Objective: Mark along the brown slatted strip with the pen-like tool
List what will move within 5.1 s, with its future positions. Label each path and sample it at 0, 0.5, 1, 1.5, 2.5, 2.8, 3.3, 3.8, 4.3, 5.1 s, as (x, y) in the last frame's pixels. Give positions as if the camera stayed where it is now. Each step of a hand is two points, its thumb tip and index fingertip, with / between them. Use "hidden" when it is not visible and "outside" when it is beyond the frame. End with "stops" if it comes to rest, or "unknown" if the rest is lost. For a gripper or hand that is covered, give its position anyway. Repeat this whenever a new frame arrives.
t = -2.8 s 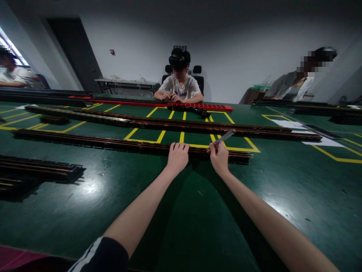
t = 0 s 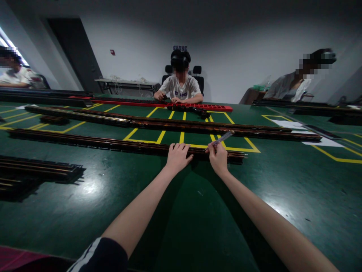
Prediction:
brown slatted strip: (130, 147) (130, 146) (125, 146) (125, 146) (125, 146) (124, 146) (122, 146) (122, 146) stops
left hand: (193, 153)/(190, 146) (191, 152)/(191, 147) (187, 151)/(190, 146) (186, 151)/(190, 146) (186, 151)/(190, 147) (186, 151)/(190, 146) (184, 151)/(190, 146) stops

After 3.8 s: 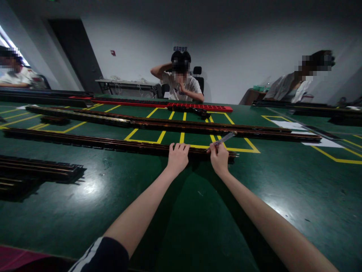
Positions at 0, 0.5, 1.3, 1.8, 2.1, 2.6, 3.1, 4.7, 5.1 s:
brown slatted strip: (123, 146) (122, 146) (120, 146) (120, 146) (120, 146) (119, 145) (119, 145) (115, 144) (115, 145)
left hand: (185, 151)/(189, 146) (183, 152)/(189, 146) (183, 151)/(188, 146) (185, 151)/(189, 146) (193, 153)/(190, 146) (192, 153)/(189, 147) (191, 152)/(190, 147) (187, 152)/(190, 147) (187, 152)/(190, 147)

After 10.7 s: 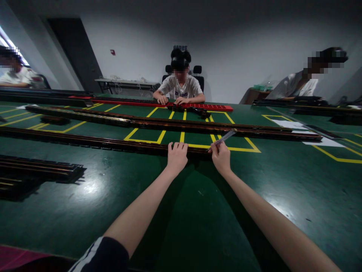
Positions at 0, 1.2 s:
left hand: (182, 151)/(187, 146) (194, 153)/(190, 147)

